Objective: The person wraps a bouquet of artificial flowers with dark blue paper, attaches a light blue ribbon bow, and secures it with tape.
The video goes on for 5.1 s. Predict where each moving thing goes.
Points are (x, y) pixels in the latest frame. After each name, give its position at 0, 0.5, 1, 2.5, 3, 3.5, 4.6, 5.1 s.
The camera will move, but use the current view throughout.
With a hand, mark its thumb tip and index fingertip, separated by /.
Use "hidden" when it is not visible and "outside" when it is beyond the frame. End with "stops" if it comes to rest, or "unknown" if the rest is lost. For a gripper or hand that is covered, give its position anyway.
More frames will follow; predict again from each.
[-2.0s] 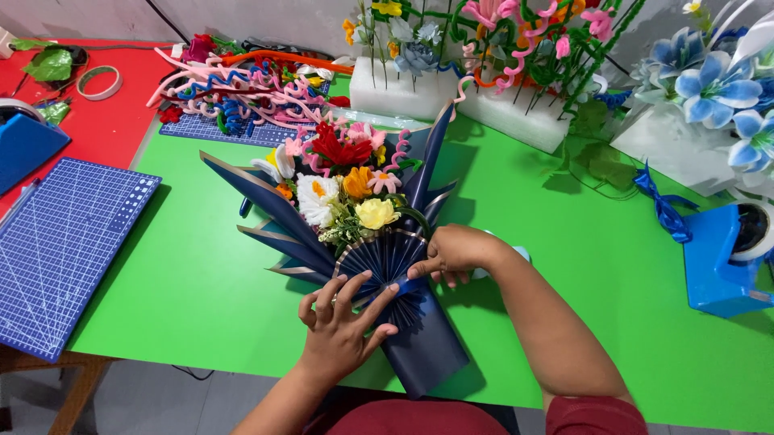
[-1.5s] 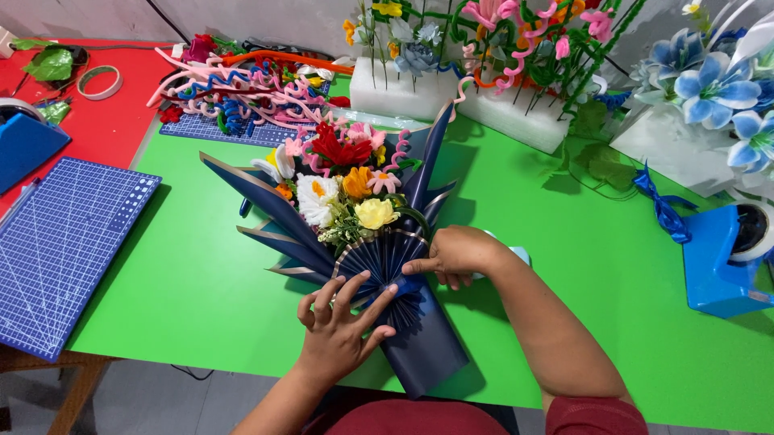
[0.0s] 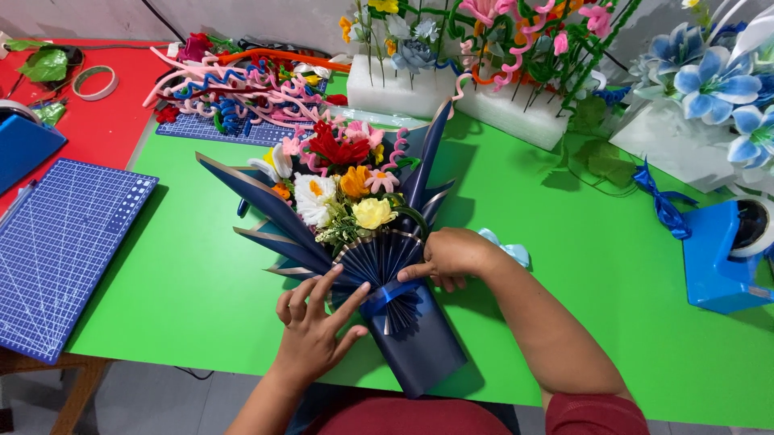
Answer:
light blue ribbon bow: (509, 251) (509, 251) (502, 258) (375, 292) (377, 285) (388, 283) (389, 280) (377, 283)
left hand: (367, 329)/(367, 287) (362, 326)/(359, 290) (352, 325)/(344, 289) (350, 320)/(342, 287) (360, 325)/(358, 283) (385, 317)/(384, 274) (372, 314)/(375, 276) (316, 294)/(302, 259)
right hand: (398, 280)/(444, 289) (403, 276)/(443, 289) (469, 239)/(489, 236) (390, 279)/(367, 275) (385, 272)/(375, 257) (400, 286)/(401, 279) (422, 296)/(394, 267) (493, 218)/(488, 189)

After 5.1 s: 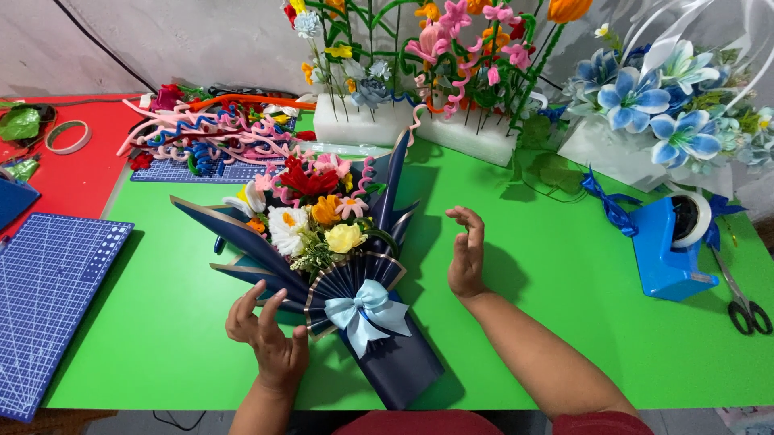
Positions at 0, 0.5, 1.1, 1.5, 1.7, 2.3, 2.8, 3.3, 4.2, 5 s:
blue tape dispenser: (671, 245) (671, 245) (671, 245) (671, 245) (671, 245) (671, 245) (667, 242) (617, 264) (671, 247) (670, 246)
dark blue ribbon bow: (610, 205) (610, 205) (610, 205) (610, 205) (610, 205) (610, 205) (610, 205) (597, 203) (584, 205) (584, 205)
left hand: (302, 327)/(287, 294) (285, 319)/(272, 290) (320, 337)/(311, 316) (319, 334)/(305, 327) (324, 334)/(308, 331) (322, 329)/(307, 324) (327, 329)/(311, 323) (327, 326)/(313, 320) (298, 337)/(260, 308) (299, 330)/(285, 309)
right hand: (463, 237)/(457, 211) (454, 215)/(443, 212) (426, 222)/(426, 247) (412, 233)/(416, 254) (408, 238)/(412, 257) (680, 239)/(748, 248) (648, 268)/(696, 270) (589, 299)/(643, 299) (650, 272)/(705, 276) (396, 308)/(392, 288)

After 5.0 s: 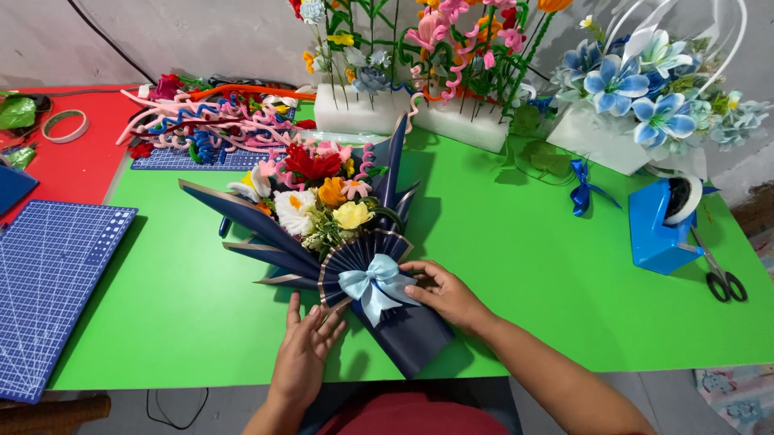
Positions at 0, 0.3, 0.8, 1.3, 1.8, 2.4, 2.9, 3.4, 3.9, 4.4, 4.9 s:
flower bouquet in dark blue paper: (342, 239) (375, 256) (442, 246) (446, 228) stops
light blue ribbon bow: (375, 282) (402, 303) (451, 286) (455, 275) stops
left hand: (312, 311)/(295, 294) (336, 313)/(319, 296) (395, 284)/(379, 266) (302, 212)/(302, 206) (253, 151)/(264, 118) (262, 139)/(257, 135) (263, 138)/(259, 140) (272, 141)/(256, 137) (273, 139)/(253, 139) (258, 134)/(253, 136) (258, 129)/(253, 131)
right hand: (407, 289)/(401, 271) (434, 315)/(429, 297) (479, 310)/(478, 288) (513, 299)/(503, 293) (517, 310)/(508, 309) stops

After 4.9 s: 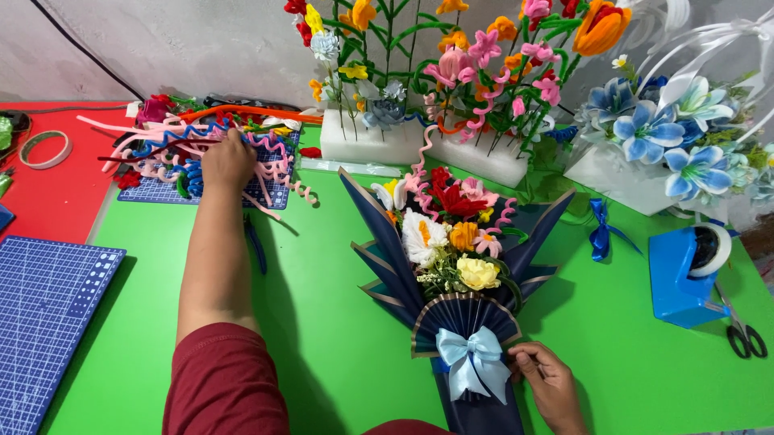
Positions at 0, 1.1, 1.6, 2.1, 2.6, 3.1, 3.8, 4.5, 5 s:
small pink square card: hidden hidden hidden (250, 116) (390, 273) (391, 305) (355, 274) (364, 280) (362, 275)
left hand: (243, 145)/(237, 146) (249, 140)/(245, 137) (248, 138)/(243, 138) (240, 113)/(239, 127) (385, 290)/(382, 297) (378, 315)/(367, 276) (350, 284)/(338, 261) (358, 287)/(354, 277) (356, 282)/(352, 272)
right hand: (521, 353)/(510, 354) (517, 350)/(506, 351) (514, 348)/(504, 348) (514, 346)/(503, 345) (466, 306)/(458, 281) (397, 310)/(391, 286) (738, 260)/outside (702, 256)/(741, 258) (720, 261)/(756, 253)

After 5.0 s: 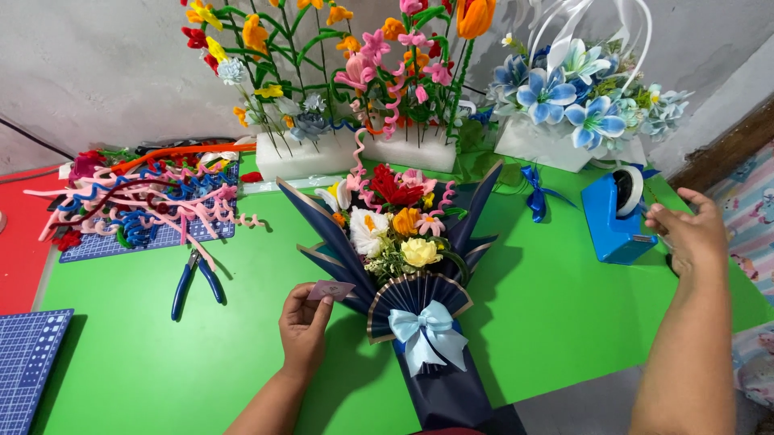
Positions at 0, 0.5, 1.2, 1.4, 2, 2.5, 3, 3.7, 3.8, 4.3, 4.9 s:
small pink square card: (331, 291) (335, 289) (336, 289) (321, 274) (302, 249) (349, 292) (365, 295) (369, 294) (369, 294) (360, 302) (327, 238)
left hand: (327, 300)/(321, 291) (329, 298)/(323, 289) (330, 299)/(325, 288) (319, 281)/(312, 278) (302, 262)/(290, 254) (317, 300)/(337, 298) (349, 314)/(348, 307) (314, 265)/(313, 267) (284, 252)/(310, 284) (360, 302)/(368, 282) (320, 256)/(315, 221)
right hand: (653, 207)/(680, 193) (661, 241)/(680, 239) (629, 253)/(651, 252) (653, 229)/(653, 239) (516, 261)/(511, 253) (468, 275)/(474, 233) (399, 301)/(452, 191) (395, 294)/(414, 188) (397, 294)/(414, 188) (383, 300)/(379, 207) (391, 256)/(386, 248)

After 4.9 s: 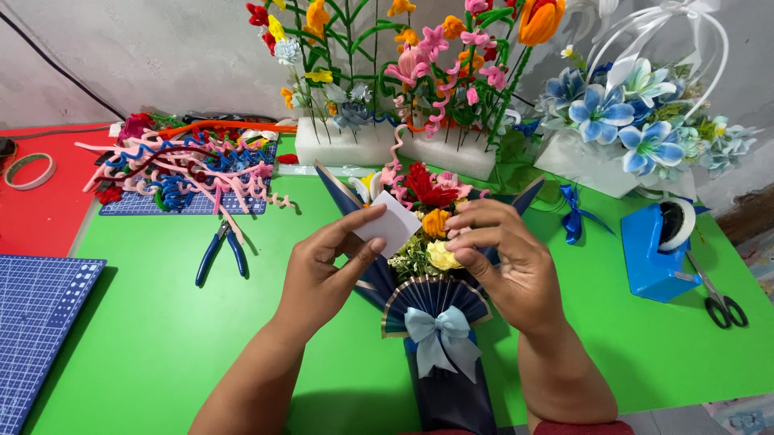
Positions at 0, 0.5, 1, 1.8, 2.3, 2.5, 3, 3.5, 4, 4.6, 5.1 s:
small pink square card: (388, 225) (402, 239) (398, 238) (388, 210) (382, 225) (372, 220) (382, 205) (385, 206) (363, 186) (384, 196) (322, 215)
left hand: (380, 241)/(379, 206) (393, 260)/(386, 213) (391, 258)/(385, 221) (380, 237)/(386, 210) (423, 270)/(389, 234) (424, 274)/(380, 225) (413, 292)/(376, 206) (416, 287)/(382, 207) (410, 259)/(363, 185) (412, 284)/(381, 193) (342, 255)/(329, 210)
right hand: (454, 251)/(449, 242) (420, 263)/(416, 246) (424, 269)/(428, 240) (458, 265)/(465, 217) (446, 271)/(455, 207) (442, 272)/(452, 206) (429, 271)/(450, 215) (430, 260)/(448, 215) (437, 255)/(450, 211) (416, 266)/(412, 245) (448, 242)/(449, 234)

